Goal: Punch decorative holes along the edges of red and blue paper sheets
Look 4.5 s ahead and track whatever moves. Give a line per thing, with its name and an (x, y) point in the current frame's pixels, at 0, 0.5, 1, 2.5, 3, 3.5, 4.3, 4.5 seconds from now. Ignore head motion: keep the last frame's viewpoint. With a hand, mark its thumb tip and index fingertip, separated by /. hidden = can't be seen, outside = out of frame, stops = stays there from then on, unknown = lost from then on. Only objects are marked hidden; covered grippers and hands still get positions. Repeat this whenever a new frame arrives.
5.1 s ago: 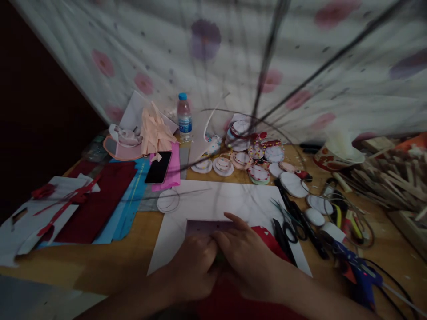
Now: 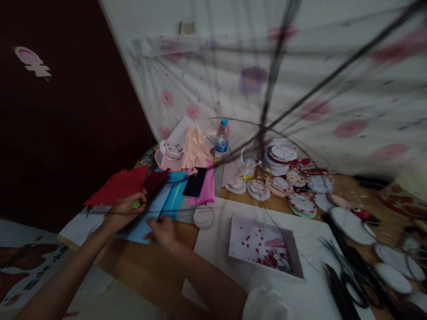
light blue paper sheet: (148, 220) (197, 250) (280, 299) (264, 278) (251, 278) (277, 287) (251, 316) (253, 308)
green craft hole punch: (136, 204) (163, 215) (221, 261) hidden hidden (226, 250) (230, 267) (228, 262)
left hand: (144, 204)/(145, 204) (177, 214)/(177, 211) (234, 271)/(236, 265) (235, 250)/(235, 255) (231, 238)/(226, 244) (220, 226)/(242, 248) (261, 296)/(235, 300) (249, 260)/(224, 276)

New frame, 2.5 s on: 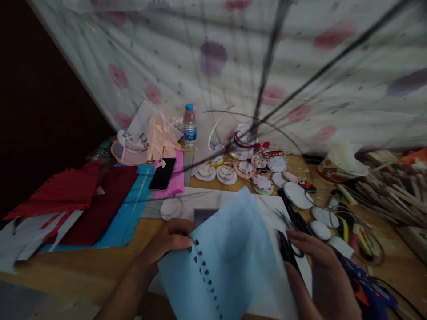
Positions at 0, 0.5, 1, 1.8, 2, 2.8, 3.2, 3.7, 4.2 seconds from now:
light blue paper sheet: (217, 262) (209, 264) (235, 265) (204, 302) (206, 294) (215, 305) (216, 306) (209, 310) (209, 310)
green craft hole punch: hidden hidden (183, 243) (185, 260) (184, 255) (178, 237) (175, 228) (208, 262) (207, 268)
left hand: (191, 242)/(191, 246) (187, 230)/(183, 237) (174, 221)/(203, 237) (213, 281)/(190, 291) (204, 248)/(182, 269) (215, 313)/(203, 314) (198, 232)/(192, 241) (237, 287)/(218, 292) (229, 305)/(216, 299)
right hand: (289, 262)/(293, 243) (248, 241)/(257, 218) (272, 250)/(269, 237) (243, 269)/(238, 254) (252, 266)/(253, 275) (242, 292)/(240, 256) (255, 276)/(263, 285) (239, 262)/(255, 281) (236, 271)/(243, 274)

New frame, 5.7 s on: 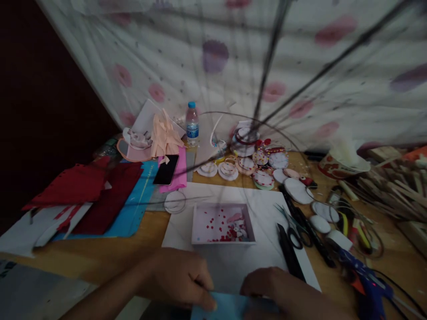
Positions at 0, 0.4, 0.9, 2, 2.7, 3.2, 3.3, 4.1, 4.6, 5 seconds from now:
light blue paper sheet: (227, 308) (218, 303) (220, 295) (224, 297) (225, 313) (229, 306) (229, 300) (225, 254) (242, 270) (241, 264)
green craft hole punch: hidden hidden hidden hidden (208, 247) (221, 255) (225, 244) (239, 223) (244, 237) (230, 230)
left hand: (214, 311)/(188, 303) (219, 296)/(198, 294) (220, 266)/(203, 284) (207, 276)/(180, 284) (207, 250)/(218, 232) (218, 259)/(222, 233) (224, 267)/(225, 236) (200, 233)/(199, 222) (219, 248)/(222, 253) (216, 243)/(224, 244)
right hand: (249, 315)/(239, 299) (232, 294)/(241, 304) (228, 279)/(241, 298) unknown

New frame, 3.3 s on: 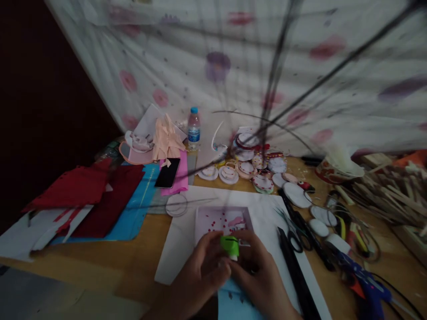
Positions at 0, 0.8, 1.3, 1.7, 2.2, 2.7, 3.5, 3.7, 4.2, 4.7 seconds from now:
light blue paper sheet: (235, 302) (228, 257) (247, 273) (246, 267) (242, 265) (243, 271) stops
green craft hole punch: (230, 246) (242, 226) (248, 240) (234, 232) (232, 231) (233, 241) (236, 238) (235, 242) stops
left hand: (231, 268)/(230, 238) (203, 237)/(201, 226) (223, 251)/(226, 256) (220, 246)/(228, 247) (220, 240)/(224, 255) (221, 240)/(225, 248) (218, 240)/(224, 241) (217, 243)/(225, 244) (221, 241)/(221, 230) (219, 239)/(215, 228)
right hand: (222, 257)/(226, 243) (239, 232)/(239, 223) (251, 255)/(244, 238) (239, 248)/(232, 235) (234, 244)/(230, 240) (238, 255)/(228, 244) (241, 251)/(233, 242) (243, 257)/(230, 244) stops

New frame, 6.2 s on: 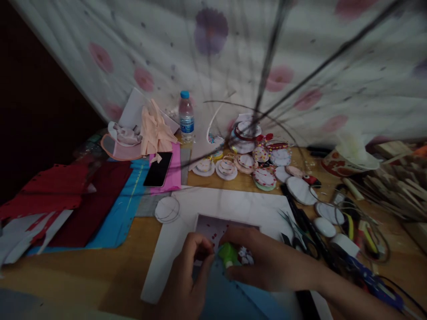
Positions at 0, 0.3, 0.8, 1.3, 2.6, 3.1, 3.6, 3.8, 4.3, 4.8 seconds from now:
light blue paper sheet: (237, 297) (237, 296) (237, 296) (237, 301) (222, 298) (223, 299) (227, 300) (223, 299) (226, 296) (226, 290)
green craft hole punch: (228, 255) (226, 256) (226, 255) (223, 257) (233, 232) (235, 227) (232, 225) (236, 223) (233, 225) (237, 257)
left hand: (210, 253)/(212, 253) (209, 254)/(212, 255) (211, 255)/(210, 257) (231, 279)/(228, 240) (209, 254)/(209, 264) (206, 257)/(207, 270) (217, 260)/(226, 261) (213, 259)/(222, 258) (211, 256)/(219, 257) (213, 246)/(212, 255)
right hand: (234, 275)/(224, 259) (233, 280)/(225, 265) (228, 272)/(224, 263) (232, 270)/(222, 264) (234, 223)/(223, 236) (237, 215)/(226, 230) (235, 215)/(219, 230) (238, 214)/(223, 227) (235, 213)/(219, 224) (237, 281)/(229, 261)

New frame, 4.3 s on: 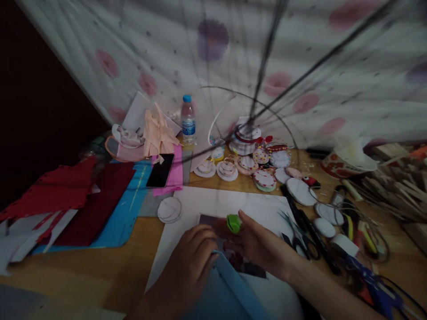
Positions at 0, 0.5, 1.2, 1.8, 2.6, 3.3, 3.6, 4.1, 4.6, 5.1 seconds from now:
green craft hole punch: (234, 223) (239, 254) (231, 252) (229, 251) (228, 251) (226, 252) (226, 254) (225, 252) stops
left hand: (213, 253)/(221, 254) (215, 243)/(214, 252) (215, 249)/(221, 249) (213, 248)/(218, 251) (215, 248)/(220, 253) (231, 275)/(227, 244) (233, 278)/(230, 250) (230, 274)/(220, 254) (230, 277)/(226, 245) (216, 253)/(221, 254)
right hand: (237, 212)/(221, 222) (239, 277)/(231, 257) (231, 279)/(219, 250) (232, 272)/(222, 254) (234, 272)/(224, 258) (232, 260)/(221, 251) (233, 267)/(224, 257) (231, 261)/(222, 254) (228, 267)/(218, 250) (230, 274)/(220, 238)

